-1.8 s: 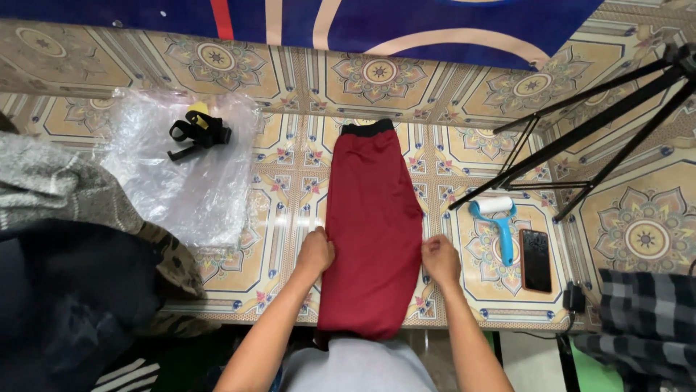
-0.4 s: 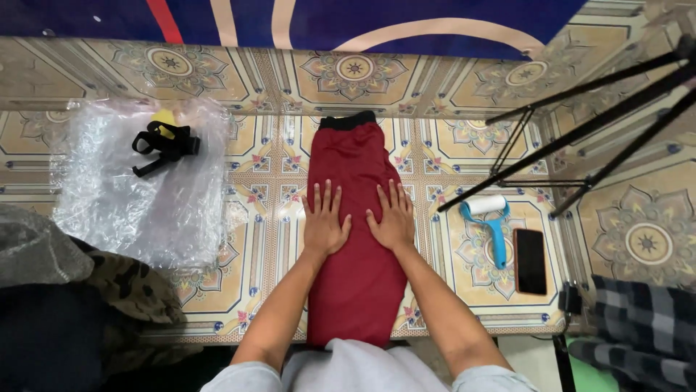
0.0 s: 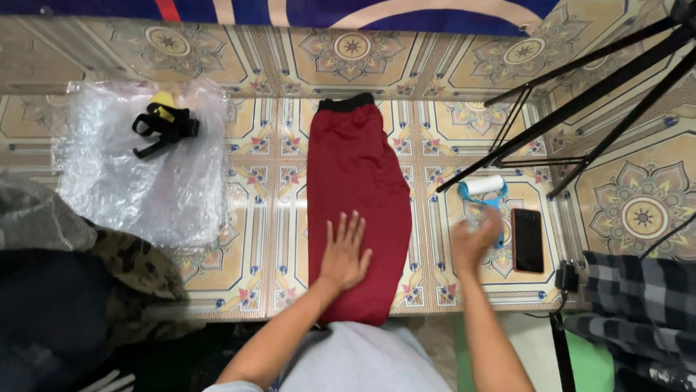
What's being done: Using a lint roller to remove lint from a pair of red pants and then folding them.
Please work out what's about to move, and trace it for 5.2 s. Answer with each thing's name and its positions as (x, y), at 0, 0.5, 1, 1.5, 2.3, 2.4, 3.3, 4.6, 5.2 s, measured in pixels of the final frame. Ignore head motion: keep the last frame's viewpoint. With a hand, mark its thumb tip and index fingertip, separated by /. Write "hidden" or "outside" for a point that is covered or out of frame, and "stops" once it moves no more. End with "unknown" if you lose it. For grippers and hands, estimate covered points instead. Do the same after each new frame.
blue and white lint roller: (485, 197) (484, 224) (370, 291) (379, 297) (371, 283) (347, 281) (357, 239) (363, 159) (357, 124)
left hand: (371, 252)/(363, 221) (372, 286)/(365, 253) (321, 296)/(308, 287) (314, 297)/(309, 299) (316, 302)/(302, 297) (316, 300)/(302, 294) (344, 300)/(340, 293) (342, 209)/(338, 192) (345, 161)/(331, 129)
right hand: (464, 222)/(484, 208) (480, 242)/(492, 235) (389, 303)/(381, 291) (391, 309)/(391, 298) (381, 296)/(379, 284) (360, 290)/(356, 277) (368, 250)/(363, 238) (377, 162)/(374, 154) (369, 134)/(368, 123)

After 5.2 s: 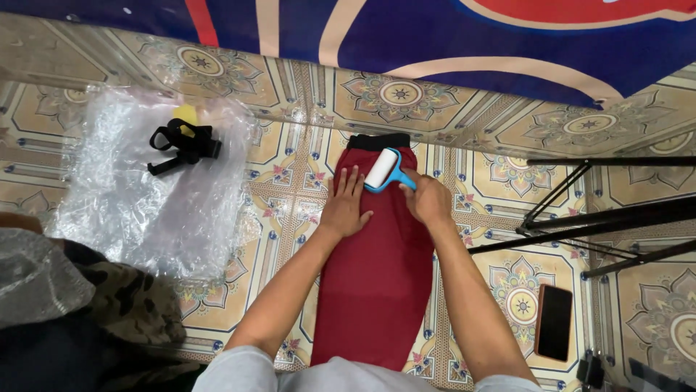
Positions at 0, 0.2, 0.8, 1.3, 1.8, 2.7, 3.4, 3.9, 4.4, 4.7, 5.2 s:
blue and white lint roller: (390, 173) (397, 169) (406, 311) (395, 376) (392, 377) (405, 273) (404, 220) (402, 191) (398, 204) (366, 227) (355, 193)
left hand: (372, 214)/(362, 176) (373, 214)/(362, 179) (376, 314)/(368, 271) (362, 355)/(355, 302) (354, 389)/(348, 331) (357, 375)/(350, 325) (365, 350)/(350, 315) (373, 344)/(355, 307) (370, 340)/(352, 307) (370, 340)/(352, 309) (363, 344)/(350, 313)
right hand: (403, 189)/(403, 175) (405, 187)/(409, 171) (419, 332)/(416, 305) outside/(398, 379) outside/(399, 371) (405, 301)/(408, 277) (402, 247)/(407, 225) (402, 212)/(406, 192) (397, 216)/(399, 202) (369, 244)/(368, 230) (355, 216)/(360, 199)

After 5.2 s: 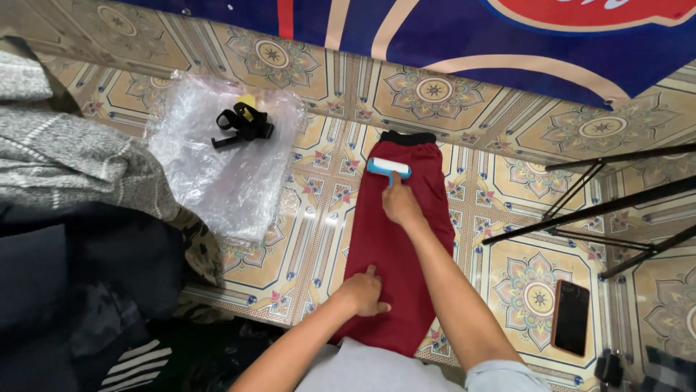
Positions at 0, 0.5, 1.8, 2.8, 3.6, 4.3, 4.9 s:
blue and white lint roller: (389, 171) (379, 197) (361, 269) (359, 347) (410, 340) (387, 313) (408, 296)
left hand: (387, 306)/(375, 281) (376, 322)/(369, 295) (330, 320)/(321, 324) (333, 313)/(330, 319) (337, 314)/(332, 319) (345, 307)/(338, 307) (352, 298)/(342, 299)
right hand: (388, 190)/(392, 178) (372, 211)/(381, 201) (354, 292)/(360, 276) (381, 358)/(364, 344) (421, 354)/(420, 349) (406, 325)/(404, 315) (425, 307)/(423, 302)

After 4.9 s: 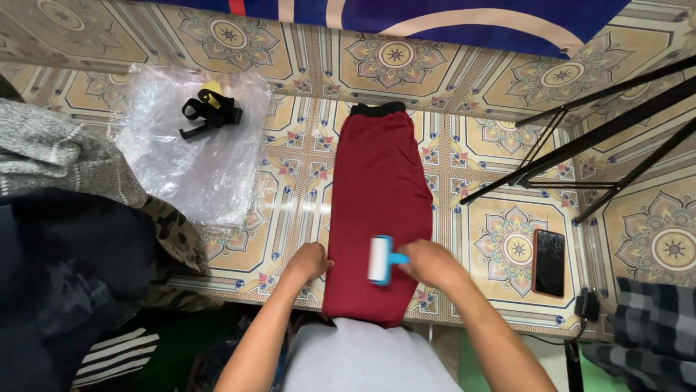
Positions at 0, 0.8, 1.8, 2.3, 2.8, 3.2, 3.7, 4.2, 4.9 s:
blue and white lint roller: (387, 259) (405, 234) (410, 199) (411, 183) (406, 167) (361, 144) (383, 130) (391, 160) (363, 230)
left hand: (334, 269)/(325, 271) (334, 236)/(327, 239) (338, 214)/(330, 217) (338, 213)/(330, 217) (338, 214)/(330, 217) (337, 215)/(329, 219) (338, 216)/(330, 219) (338, 220)/(332, 222) (330, 255)/(328, 260)
right hand: (404, 266)/(402, 263) (418, 241)/(420, 238) (423, 203)/(422, 202) (427, 187)/(425, 184) (425, 175)/(420, 169) (380, 153)/(374, 144) (402, 138)/(397, 129) (408, 170)/(404, 160) (382, 239)/(377, 229)

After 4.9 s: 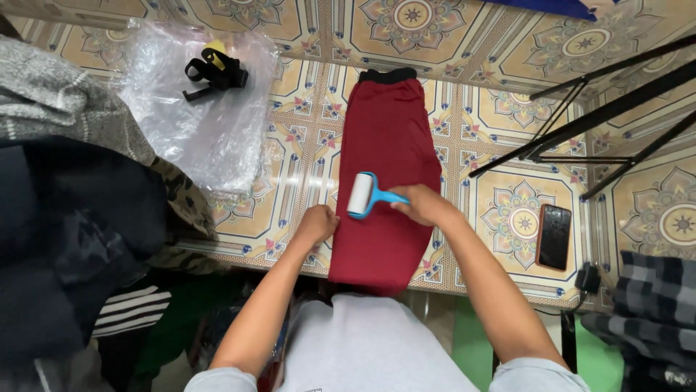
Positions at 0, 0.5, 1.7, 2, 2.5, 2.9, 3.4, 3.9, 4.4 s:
red pants with black waistband: (389, 180) (389, 180) (389, 180) (389, 180) (385, 188) (386, 194) (388, 192) (385, 185) (386, 183)
blue and white lint roller: (372, 196) (364, 220) (473, 226) stops
left hand: (338, 221)/(336, 225) (336, 224)/(334, 228) (340, 273)/(329, 272) (343, 267)/(338, 270) (363, 330)/(366, 307) (370, 316)/(369, 316) (386, 245)/(373, 248) (360, 212)/(352, 193) (372, 157)/(366, 146)
right hand: (391, 206)/(386, 196) (381, 233)/(377, 222) (462, 239)/(485, 230) (371, 239)/(364, 224) (350, 255)/(349, 229) (346, 274)/(348, 228) (357, 256)/(357, 218) (424, 198)/(415, 194) (403, 155)/(408, 151)

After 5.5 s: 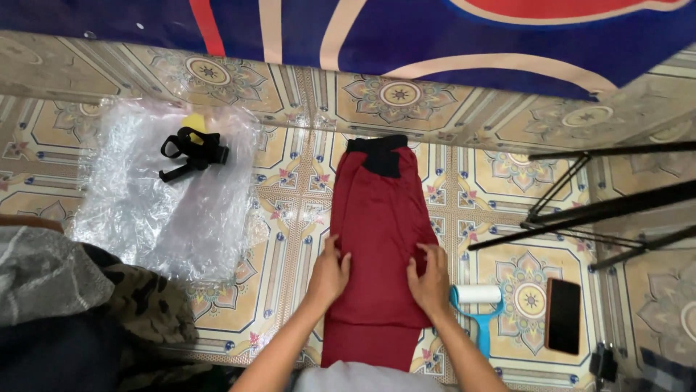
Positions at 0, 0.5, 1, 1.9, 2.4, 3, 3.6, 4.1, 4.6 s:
red pants with black waistband: (380, 246) (382, 264) stops
blue and white lint roller: (478, 308) (478, 308) (483, 315) (359, 317) (369, 317) (365, 308) (385, 300) (389, 286) (409, 262)
left hand: (350, 256)/(339, 237) (338, 308)/(327, 289) (329, 321)/(318, 298) (330, 325)/(317, 298) (330, 324)/(321, 299) (327, 324)/(322, 301) (327, 325)/(321, 306) (350, 335)/(348, 321) (368, 349)/(371, 315)
right hand: (414, 260)/(417, 245) (422, 289)/(425, 293) (475, 335)/(507, 325) (380, 342)/(371, 328) (385, 347)/(382, 328) (380, 334)/(376, 316) (395, 325)/(393, 307) (404, 308)/(399, 290) (421, 275)/(423, 267)

